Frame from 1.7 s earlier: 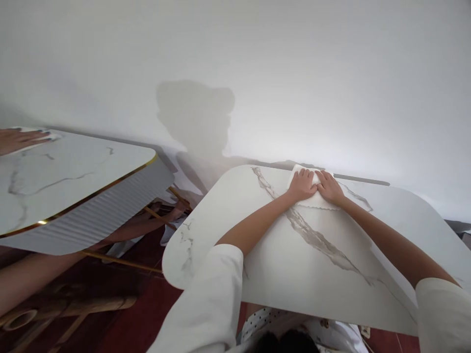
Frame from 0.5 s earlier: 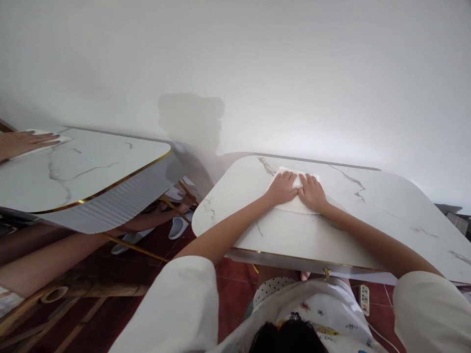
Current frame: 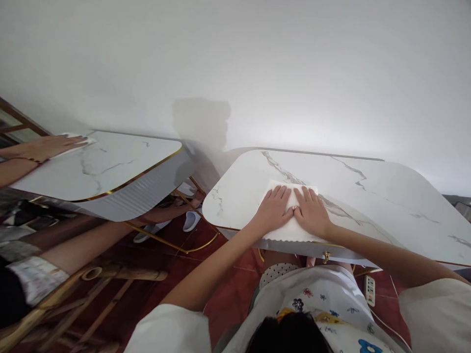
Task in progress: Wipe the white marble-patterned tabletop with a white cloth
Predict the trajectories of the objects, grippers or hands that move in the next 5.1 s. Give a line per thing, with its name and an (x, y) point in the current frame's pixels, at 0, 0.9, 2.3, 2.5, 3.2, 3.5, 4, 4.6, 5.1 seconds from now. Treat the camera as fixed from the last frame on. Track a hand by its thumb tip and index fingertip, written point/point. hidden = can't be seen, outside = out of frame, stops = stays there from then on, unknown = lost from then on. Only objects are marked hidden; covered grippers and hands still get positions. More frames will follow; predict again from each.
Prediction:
white cloth with scalloped edge: (292, 212) (264, 205) (274, 162) (267, 161) (263, 168) (256, 187) (233, 207) (235, 184) (249, 162)
left hand: (292, 207)/(290, 191) (261, 196)/(265, 186) (271, 156)/(274, 153) (265, 155)/(268, 152) (260, 162)/(264, 157) (254, 178)/(258, 171) (232, 199)/(236, 188) (234, 176)/(240, 170) (246, 157)/(250, 155)
right hand: (297, 207)/(295, 190) (267, 199)/(267, 184) (277, 158)/(276, 149) (270, 157)/(270, 148) (265, 164)/(266, 154) (259, 180)/(261, 168) (234, 201)/(239, 185) (237, 178)/(240, 168) (250, 158)/(251, 150)

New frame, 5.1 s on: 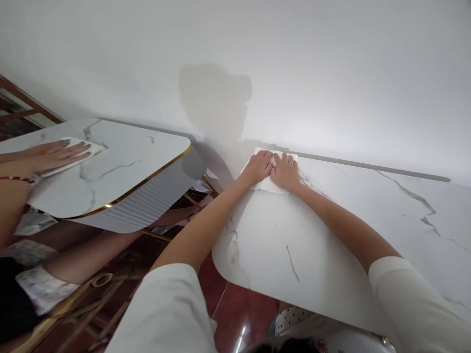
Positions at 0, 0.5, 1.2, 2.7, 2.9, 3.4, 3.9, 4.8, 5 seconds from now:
white cloth with scalloped edge: (271, 172) (274, 169) (296, 172) (299, 261) (304, 249) (312, 189) (312, 175) (341, 175) (343, 181)
left hand: (268, 165)/(273, 161) (272, 162)/(277, 158) (293, 165)/(298, 160) (302, 253)/(303, 227) (305, 237)/(306, 216) (312, 182)/(315, 175) (312, 168)/(315, 163) (342, 170)/(343, 164) (343, 175)/(345, 169)
right hand: (273, 167)/(274, 156) (277, 164)/(278, 152) (299, 168)/(300, 155) (307, 260)/(306, 229) (310, 244)/(309, 217) (319, 186)/(315, 170) (318, 171)/(315, 158) (346, 174)/(344, 160) (348, 178)/(347, 164)

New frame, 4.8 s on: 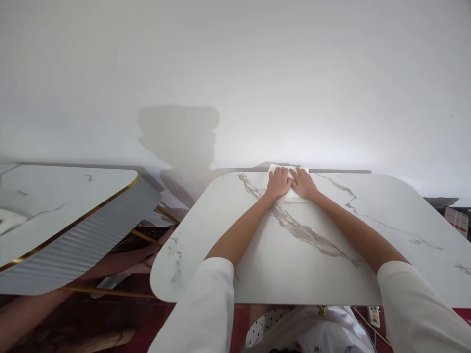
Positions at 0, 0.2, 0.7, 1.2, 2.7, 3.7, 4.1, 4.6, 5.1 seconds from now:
white cloth with scalloped edge: (290, 183) (291, 188) (292, 212) (284, 270) (316, 199) (321, 187) (331, 186) (339, 216) (357, 260)
left hand: (289, 179)/(290, 174) (289, 183)/(291, 177) (289, 205)/(292, 197) (282, 258)/(282, 234) (316, 193)/(314, 185) (322, 180)/(321, 172) (333, 181)/(331, 172) (343, 210)/(339, 196) (362, 252)/(352, 226)
right hand: (293, 181)/(291, 171) (294, 185)/(293, 174) (296, 208)/(294, 192) (289, 262)/(286, 235) (321, 194)/(317, 182) (327, 181)/(323, 171) (337, 181)/(333, 172) (348, 210)/(342, 195) (366, 252)/(356, 227)

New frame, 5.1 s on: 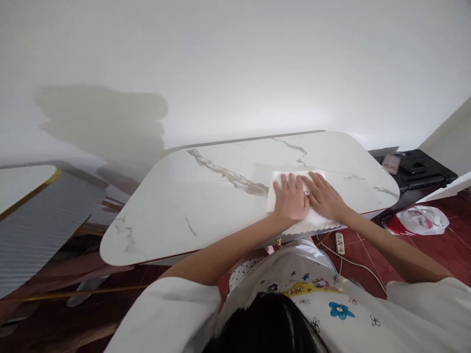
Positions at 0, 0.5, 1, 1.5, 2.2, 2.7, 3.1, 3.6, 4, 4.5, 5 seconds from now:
white cloth with scalloped edge: (303, 202) (330, 193) (314, 171) (308, 154) (306, 147) (322, 150) (329, 164) (335, 190) (352, 193) (352, 177) (333, 154)
left hand: (306, 195)/(299, 177) (334, 186)/(325, 169) (314, 163)/(308, 152) (309, 146)/(304, 138) (307, 140)/(302, 132) (323, 143)/(318, 135) (331, 156)/(325, 146) (338, 182)/(333, 168) (356, 184)/(347, 169) (355, 169)/(347, 158) (336, 146)/(331, 139)
right hand: (309, 194)/(302, 177) (335, 185)/(326, 170) (316, 162)/(308, 152) (311, 147)/(305, 139) (308, 140)/(303, 134) (325, 144)/(319, 137) (332, 157)/(326, 148) (341, 182)/(333, 167) (356, 184)/(346, 169) (355, 169)/(346, 157) (336, 146)/(329, 138)

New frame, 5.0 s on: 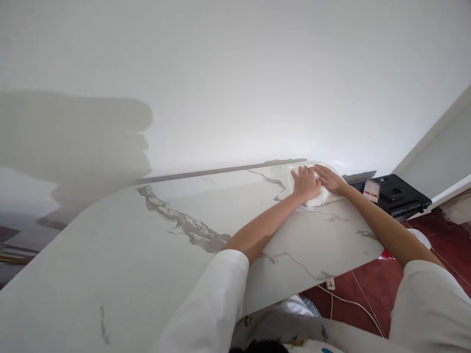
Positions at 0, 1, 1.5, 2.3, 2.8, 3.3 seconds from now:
white cloth with scalloped edge: (315, 185) (318, 176) (332, 192) (349, 218) (339, 231) (329, 213)
left hand: (317, 178)/(312, 170) (322, 169)/(316, 162) (336, 186)/(329, 174) (355, 214)/(344, 196) (343, 225)/(334, 204) (331, 208)/(324, 192)
right hand: (317, 177)/(310, 168) (323, 168)/(316, 161) (337, 186)/(328, 175) (353, 210)/(343, 194) (344, 221)/(333, 202) (332, 204)/(322, 190)

